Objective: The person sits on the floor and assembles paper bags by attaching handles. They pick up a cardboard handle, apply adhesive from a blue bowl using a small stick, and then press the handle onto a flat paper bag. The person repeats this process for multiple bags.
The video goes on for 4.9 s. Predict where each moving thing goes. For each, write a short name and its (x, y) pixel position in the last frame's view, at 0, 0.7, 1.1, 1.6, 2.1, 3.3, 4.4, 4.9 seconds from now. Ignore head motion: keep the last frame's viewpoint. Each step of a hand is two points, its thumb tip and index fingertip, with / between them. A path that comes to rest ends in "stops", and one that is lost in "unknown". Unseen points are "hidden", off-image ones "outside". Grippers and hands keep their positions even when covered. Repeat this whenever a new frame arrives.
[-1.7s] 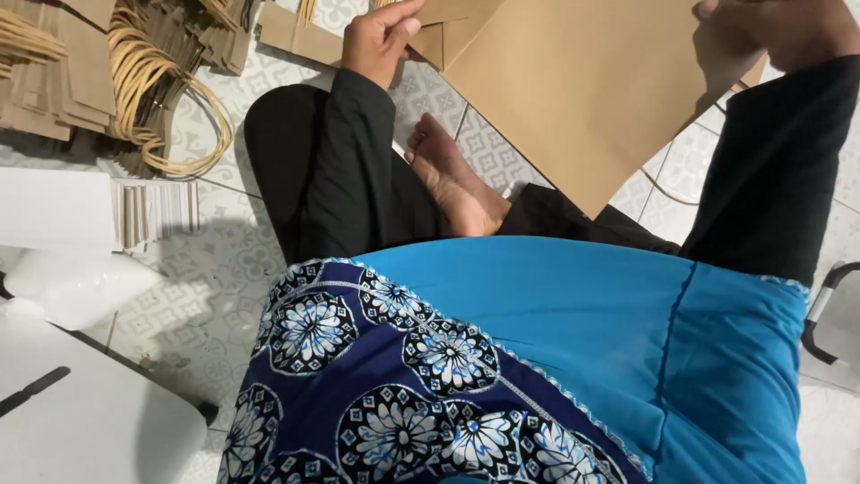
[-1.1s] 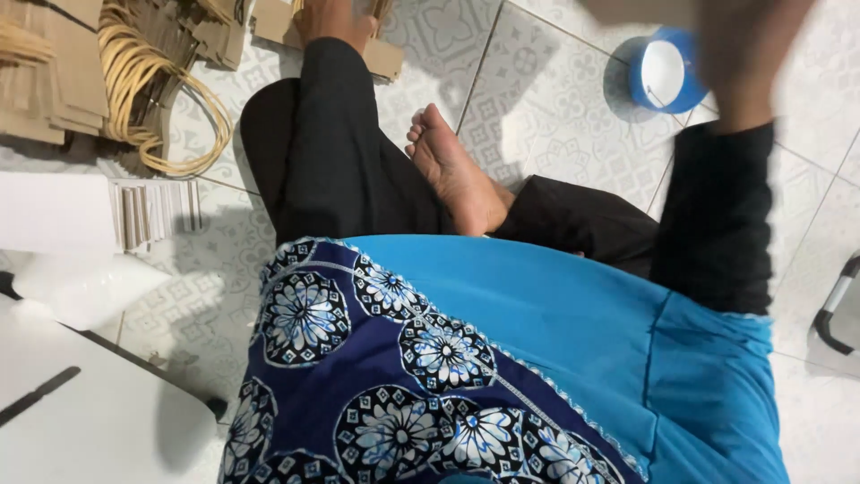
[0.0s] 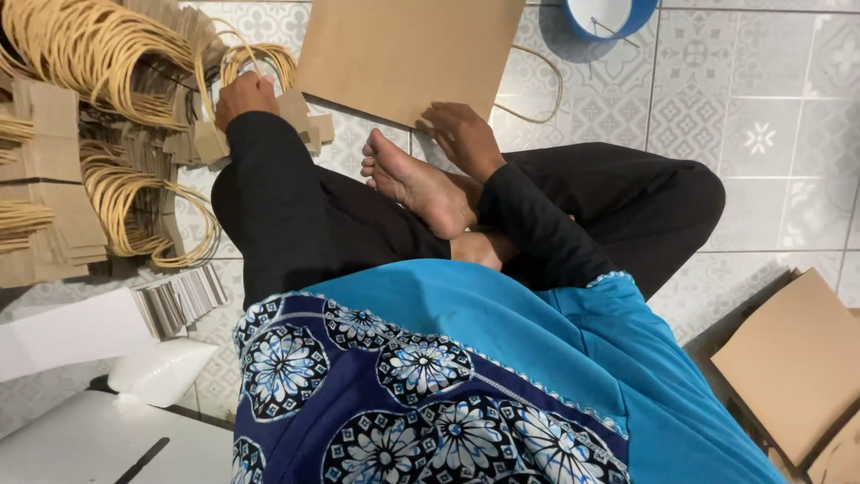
twine handle with cardboard strip: (249, 124) (442, 95) (397, 110) (252, 133) (381, 99) (524, 30) outside (587, 0)
thin blue-tipped glue stick: (614, 32) (614, 32) (614, 32) (614, 32) (614, 32) (593, 37) (627, 50) (632, 49)
left hand: (266, 75)/(261, 96) (422, 84)/(424, 79) (382, 118)/(382, 99) (262, 115)/(265, 116) (369, 115)/(366, 113) (519, 69)/(513, 54) (578, 7)/outside (576, 10)/(573, 3)
right hand: (432, 129)/(423, 115) (456, 101)/(454, 84) (416, 105)/(438, 113) (289, 126)/(288, 145) (409, 89)/(417, 102) (611, 44)/(605, 44) (639, 54)/(635, 56) (647, 53)/(643, 61)

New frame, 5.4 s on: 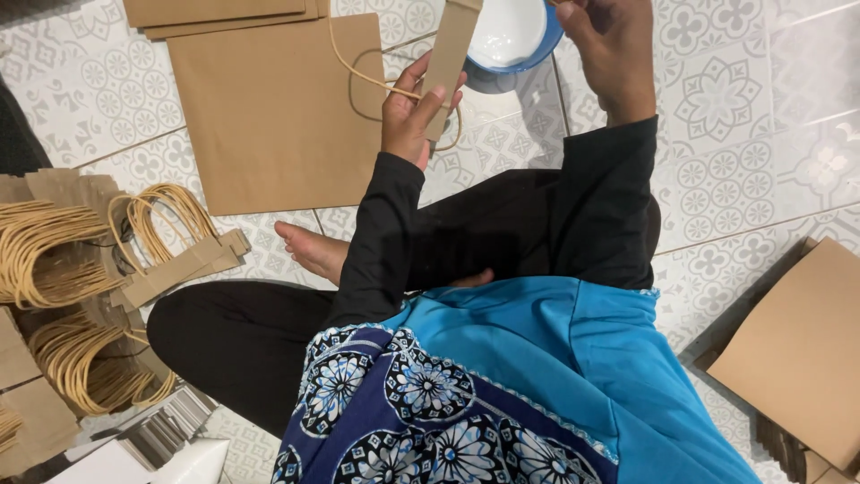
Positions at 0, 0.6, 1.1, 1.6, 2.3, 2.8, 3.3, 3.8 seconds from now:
twine handle with cardboard strip: (450, 54) (459, 54) (463, 48) (466, 47) (456, 46) stops
thin blue-tipped glue stick: (520, 39) (537, 2) (510, 11) (493, 35) (483, 36) (490, 33) (501, 9) outside
right hand: outside/(562, 8) outside/(567, 12) (551, 9)/(539, 10) (528, 32)/(520, 31) (524, 34)/(515, 33) (531, 26)/(521, 26) outside outside

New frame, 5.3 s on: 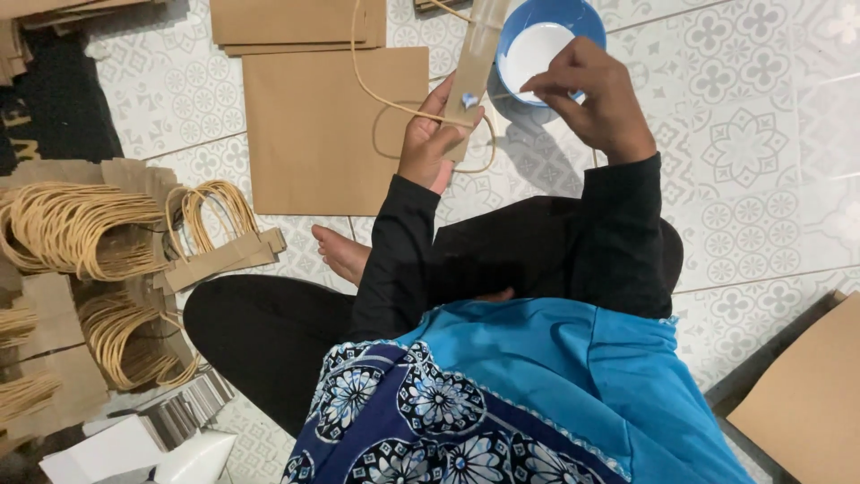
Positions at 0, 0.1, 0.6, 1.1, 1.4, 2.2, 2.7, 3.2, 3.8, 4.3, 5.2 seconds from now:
twine handle with cardboard strip: (473, 67) (472, 67) (468, 66) (470, 64) (474, 65) (466, 67) (457, 64) (468, 66) (462, 67) (455, 67) (468, 71)
thin blue-tipped glue stick: (500, 95) (493, 101) (501, 53) (492, 72) (499, 66) (501, 69) (483, 104) (521, 35) (517, 41) (487, 95) (504, 62)
left hand: (471, 128)/(460, 74) (471, 126)/(459, 72) (466, 124)/(451, 68) (467, 123)/(454, 68) (469, 120)/(457, 66) (465, 124)/(449, 68) (458, 121)/(438, 65) (462, 127)/(450, 65) (462, 122)/(444, 64) (452, 125)/(437, 65) (457, 130)/(451, 68)
right hand: (532, 93)/(525, 87) (528, 96)/(520, 93) (541, 64)/(529, 58) (529, 74)/(519, 70) (536, 69)/(529, 65) (541, 69)/(529, 66) (519, 98)/(507, 97) (560, 51)/(550, 44) (561, 53)/(549, 48) (522, 90)/(516, 87) (542, 64)/(535, 60)

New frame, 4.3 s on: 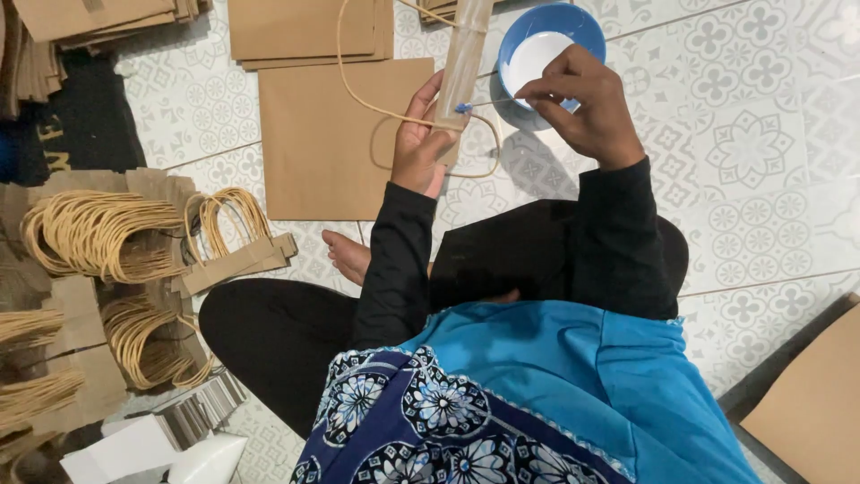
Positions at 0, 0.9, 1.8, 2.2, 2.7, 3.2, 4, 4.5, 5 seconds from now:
twine handle with cardboard strip: (461, 77) (474, 80) (477, 82) (480, 86) (472, 80) (480, 87) (484, 93) (491, 103) (483, 101)
thin blue-tipped glue stick: (492, 102) (508, 71) (488, 101) (521, 47) (494, 92) (531, 35) (526, 44) (540, 33) (520, 56)
left hand: (458, 131)/(444, 75) (464, 136)/(457, 78) (468, 135)/(458, 75) (469, 138)/(463, 78) (465, 137)/(453, 76) (470, 142)/(463, 79) (469, 147)/(467, 87) (467, 160)/(471, 98) (464, 153)/(464, 96)
right hand: (526, 97)/(520, 94) (545, 71)/(538, 68) (523, 96)/(513, 91) (562, 59)/(549, 50) (526, 82)/(518, 82) (568, 50)/(557, 42) (566, 57)/(555, 49) (580, 45)/(567, 38) (564, 54)/(551, 56)

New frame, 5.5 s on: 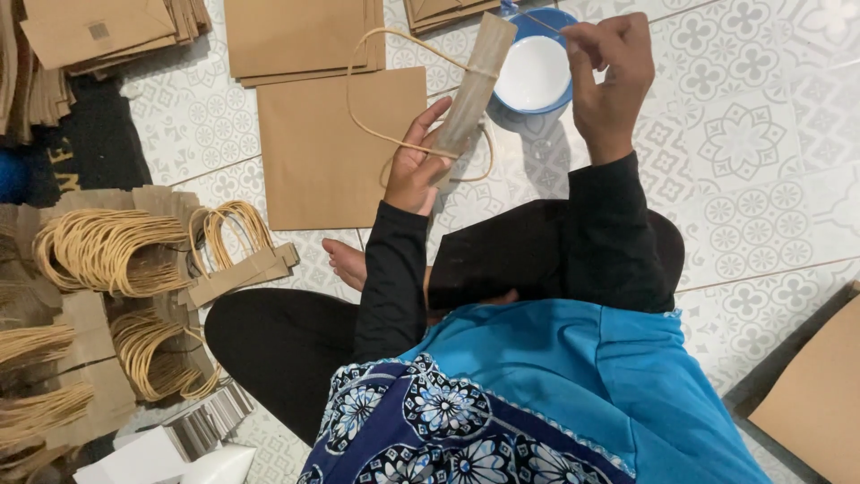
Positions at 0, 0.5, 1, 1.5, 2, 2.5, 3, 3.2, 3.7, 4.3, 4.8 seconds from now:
twine handle with cardboard strip: (469, 104) (461, 102) (458, 97) (459, 94) (436, 72) (424, 71) (423, 69) (428, 70) (423, 67) (432, 71) (412, 72)
thin blue-tipped glue stick: (537, 20) (513, 62) (501, 92) (540, 29) (455, 120) (449, 136) (448, 139) (451, 129) (452, 108) (460, 106) (515, 61)
left hand: (453, 161)/(447, 102) (451, 159)/(444, 101) (450, 156)/(441, 98) (450, 153)/(439, 96) (384, 103)/(421, 72) (376, 99)/(403, 64) (376, 96)/(396, 59) (380, 99)/(398, 59) (384, 101)/(399, 61) (391, 103)/(409, 68) (374, 104)/(387, 68)
right hand: (580, 37)/(566, 30) (552, 60)/(540, 57) (533, 80)/(526, 83) (577, 40)/(567, 35) (486, 122)/(476, 115) (482, 138)/(468, 132) (479, 141)/(466, 133) (481, 129)/(468, 122) (485, 113)/(473, 107) (494, 105)/(486, 101) (552, 66)/(538, 59)

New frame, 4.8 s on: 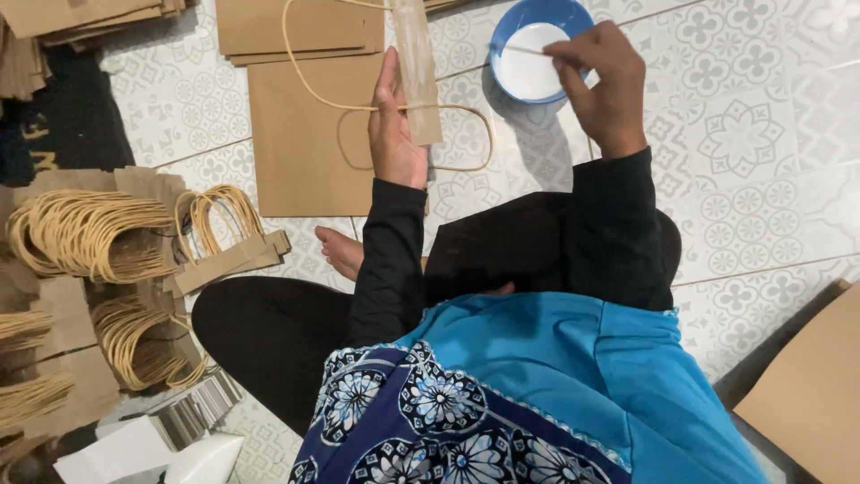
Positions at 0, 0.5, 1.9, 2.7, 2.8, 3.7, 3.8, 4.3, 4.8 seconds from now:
twine handle with cardboard strip: (417, 58) (425, 60) (425, 61) (440, 63) (444, 63) (442, 65) (441, 66) (434, 62) (444, 63)
thin blue-tipped glue stick: (523, 50) (521, 73) (467, 121) (471, 109) (478, 89) (478, 103) (479, 98) (469, 137) (478, 99)
left hand: (377, 90)/(389, 52) (387, 89)/(399, 55) (390, 89)/(400, 51) (401, 93)/(415, 57) (404, 94)/(419, 60) (402, 94)/(419, 62) (402, 95)/(418, 60) (395, 90)/(409, 56) (406, 90)/(419, 54)
right hand: (560, 56)/(546, 49) (543, 72)/(533, 69) (494, 115)/(486, 111) (491, 100)/(495, 97) (501, 82)/(504, 88) (501, 94)/(503, 99) (505, 92)/(505, 97) (490, 128)/(487, 126) (502, 93)/(504, 95)

